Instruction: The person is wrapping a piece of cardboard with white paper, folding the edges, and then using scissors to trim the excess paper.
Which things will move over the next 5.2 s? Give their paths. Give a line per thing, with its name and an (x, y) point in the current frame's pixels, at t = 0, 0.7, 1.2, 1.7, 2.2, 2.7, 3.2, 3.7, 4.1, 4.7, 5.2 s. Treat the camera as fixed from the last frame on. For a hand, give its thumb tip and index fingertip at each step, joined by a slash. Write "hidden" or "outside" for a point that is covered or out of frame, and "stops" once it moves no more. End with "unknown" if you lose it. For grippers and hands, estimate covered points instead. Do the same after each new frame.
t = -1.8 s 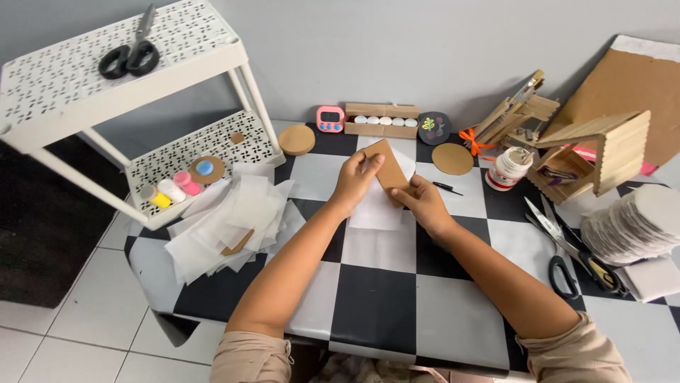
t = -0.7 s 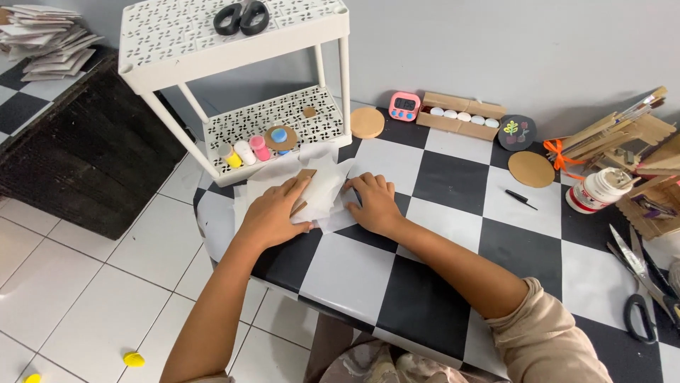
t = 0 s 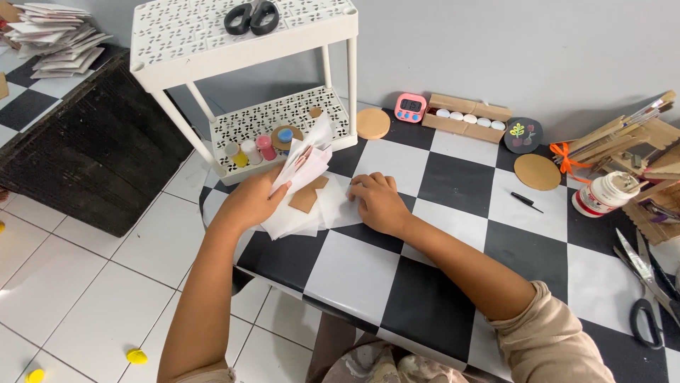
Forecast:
long brown cardboard rectangle: hidden hidden hidden hidden (298, 165) (308, 201) (289, 188) (275, 175) (264, 167) (272, 167) (264, 168)
bunch of white paper scraps: (305, 157) (288, 137) (294, 139) (296, 148) (310, 168) (328, 198) (326, 196) (312, 194) (317, 174) (315, 182) (344, 184)
short brown cardboard rectangle: (307, 196) (307, 196) (342, 178) (264, 175) stops
translucent white paper sheet: (342, 211) (349, 218) (382, 202) (355, 199) (330, 136) (339, 164) (337, 156) (334, 152) hidden hidden hidden
left hand: (288, 186)/(285, 164) (268, 177)/(265, 146) (271, 179)/(274, 149) (272, 183)/(274, 155) (282, 196)/(300, 165) (309, 241)/(311, 188) (287, 221)/(290, 173) (277, 207)/(272, 163) (272, 195)/(261, 155) (276, 197)/(268, 158) (266, 193)/(259, 157)
right hand: (364, 202)/(353, 202) (332, 198)/(337, 188) (376, 177)/(375, 172) (362, 169)/(355, 158) (351, 154)/(341, 160) (351, 178)/(353, 156) (354, 163)/(358, 148) (334, 192)/(333, 166) (353, 160)/(354, 146) (339, 181)/(338, 151) (284, 238)/(282, 226)

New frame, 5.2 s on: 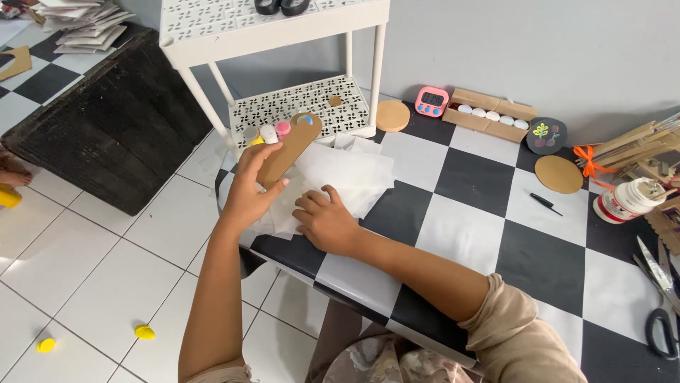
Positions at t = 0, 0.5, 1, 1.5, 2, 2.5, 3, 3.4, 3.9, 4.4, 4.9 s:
long brown cardboard rectangle: (286, 154) (260, 137) (275, 134) (339, 152) (358, 163) (343, 171) (318, 158) (333, 180) (341, 181) (488, 167) (532, 180)
white paper sheet with curved end: hidden (309, 161) (344, 155) (435, 161) (461, 195) (452, 198) (452, 198) (452, 198) (452, 198) (452, 198) (453, 203)
bunch of white paper scraps: (345, 176) (345, 176) (345, 176) (345, 176) (345, 176) (345, 176) (345, 186) (328, 180) stops
left hand: (287, 180)/(282, 143) (263, 163)/(253, 132) (276, 160)/(268, 129) (331, 176)/(338, 147) (373, 208)/(363, 162) (343, 196)/(347, 160) (318, 187)/(315, 145) (333, 210)/(334, 161) (337, 210)/(339, 161) (405, 182)/(415, 166) (475, 187)/(463, 172)
right hand: (299, 227)/(297, 215) (320, 171)/(318, 171) (382, 134)/(373, 134) (473, 152)/(479, 139) (485, 181)/(484, 171) (394, 223)/(391, 215) (369, 199)/(362, 179) (371, 196)/(358, 178) (363, 189)/(355, 170) (498, 192)/(501, 172) (533, 204)/(544, 186)

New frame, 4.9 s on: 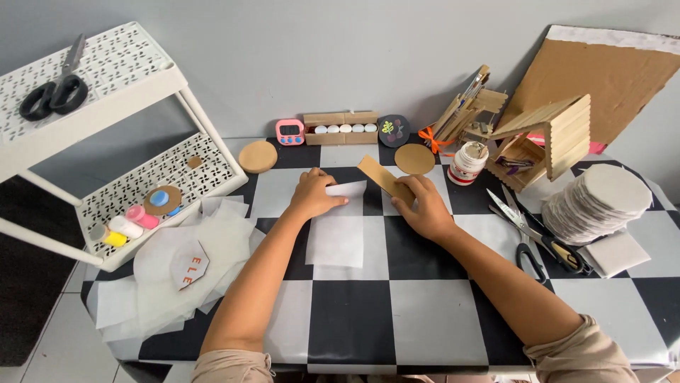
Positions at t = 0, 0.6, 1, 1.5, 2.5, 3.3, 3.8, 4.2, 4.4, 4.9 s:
long brown cardboard rectangle: (386, 180) (380, 195) (376, 198) (379, 196) (371, 194) (362, 205) (366, 219) (365, 220) (366, 218) (367, 206)
white paper sheet with curved end: (339, 221) (368, 192) (372, 195) (376, 195) (368, 192) (363, 201) (364, 214) (364, 215) (365, 215) (366, 204)
left hand: (348, 201)/(335, 190) (356, 173)/(353, 162) (362, 186)/(350, 162) (387, 187)/(380, 189) (372, 189)/(360, 183) (364, 200)/(361, 179) (368, 214)/(363, 169) (367, 216)/(363, 169) (368, 216)/(364, 171) (368, 200)/(369, 184)
right hand: (394, 200)/(397, 181) (386, 219)/(388, 198) (395, 204)/(400, 179) (392, 215)/(392, 201) (393, 213)/(391, 199) (439, 192)/(437, 189) (517, 216)/(514, 203) (513, 214)/(508, 202) (519, 210)/(514, 198) (493, 209)/(491, 213)

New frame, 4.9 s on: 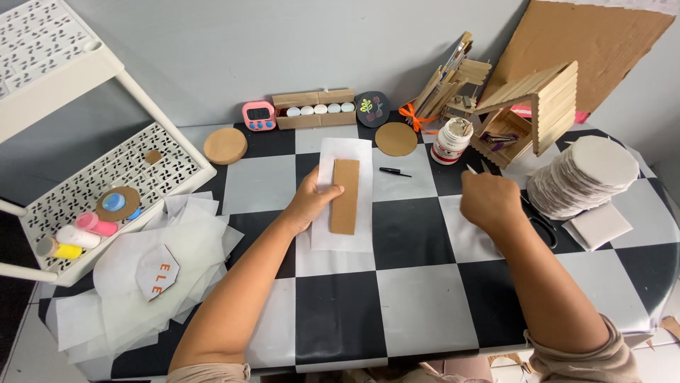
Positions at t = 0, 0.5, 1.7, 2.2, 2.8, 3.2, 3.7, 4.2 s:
long brown cardboard rectangle: (344, 197) (338, 182) (338, 184) (321, 199) (336, 203) (335, 199) (330, 195) (338, 204)
white paper sheet with curved end: (343, 195) (339, 180) (340, 182) (320, 199) (335, 202) (335, 198) (331, 193) (340, 202)
large black-handled scissors: (492, 202) (498, 208) (424, 209) (433, 205) (443, 199) (443, 191) (432, 187) (402, 212)
cream-handled craft knife: hidden (522, 234) (515, 223) stops
left hand: (345, 191)/(345, 173) (332, 173)/(333, 161) (341, 179)/(338, 164) (325, 189)/(320, 165) (342, 199)/(341, 168) (341, 196)/(342, 163) (331, 192)/(335, 163) (339, 198)/(348, 175)
right hand: (476, 191)/(474, 195) (518, 216)/(496, 192) (444, 228)/(432, 209) (458, 214)/(441, 191) (466, 208)/(441, 189) (457, 210)/(438, 182) (433, 205)/(431, 187) (415, 226)/(400, 222)

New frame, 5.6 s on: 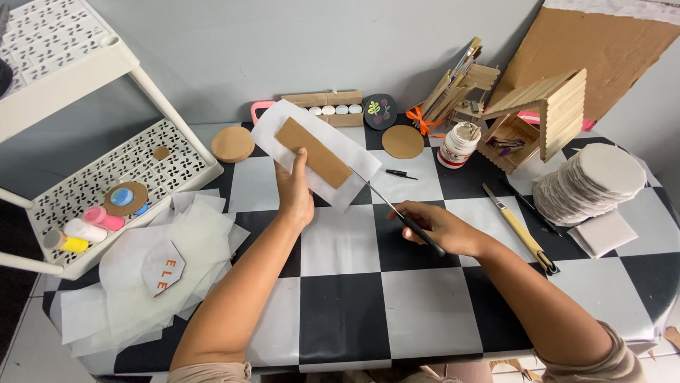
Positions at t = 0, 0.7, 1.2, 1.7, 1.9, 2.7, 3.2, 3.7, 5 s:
long brown cardboard rectangle: (313, 153) (323, 157) (325, 158) (321, 157) (325, 158) (336, 159) (327, 156) stops
white paper sheet with curved end: (316, 152) (325, 158) stops
left hand: (303, 145)/(293, 139) (315, 146)/(304, 141) (317, 148)/(305, 139) (313, 145)/(301, 138) (318, 148)/(303, 138) (339, 161)/(325, 157) (331, 151)/(318, 148) stops

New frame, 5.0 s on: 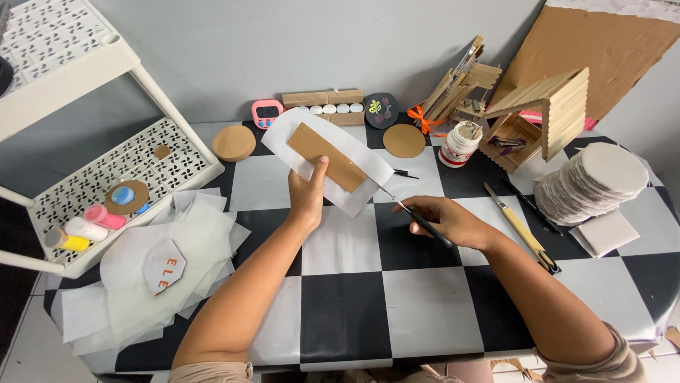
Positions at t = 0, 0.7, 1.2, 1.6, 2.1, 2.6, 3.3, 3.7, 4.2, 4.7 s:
long brown cardboard rectangle: (327, 157) (323, 156) (324, 155) (320, 153) (328, 155) (327, 156) (325, 155) (324, 155) (319, 160) (368, 254)
white paper sheet with curved end: (327, 159) (325, 158) (325, 158) (322, 155) (328, 157) (328, 157) (326, 157) (325, 157) (323, 163) (364, 255)
large black-handled scissors: (405, 206) (404, 205) (405, 205) (400, 215) (396, 215) (396, 215) (394, 214) (394, 213) (426, 190) (411, 193)
left hand: (331, 153)/(319, 147) (328, 150)/(314, 145) (329, 150)/(314, 145) (322, 146)/(308, 142) (332, 151)/(315, 144) (333, 151)/(316, 144) (331, 151)/(314, 144) (330, 149)/(312, 144) (321, 154)/(305, 146) (370, 257)/(374, 245)
right hand: (405, 225)/(396, 210) (406, 228)/(398, 207) (406, 227)/(399, 209) (404, 232)/(393, 221) (399, 235)/(392, 225) (399, 236)/(391, 225) (398, 238)/(391, 218) (400, 239)/(391, 216) (422, 209)/(419, 193) (399, 228)/(398, 194)

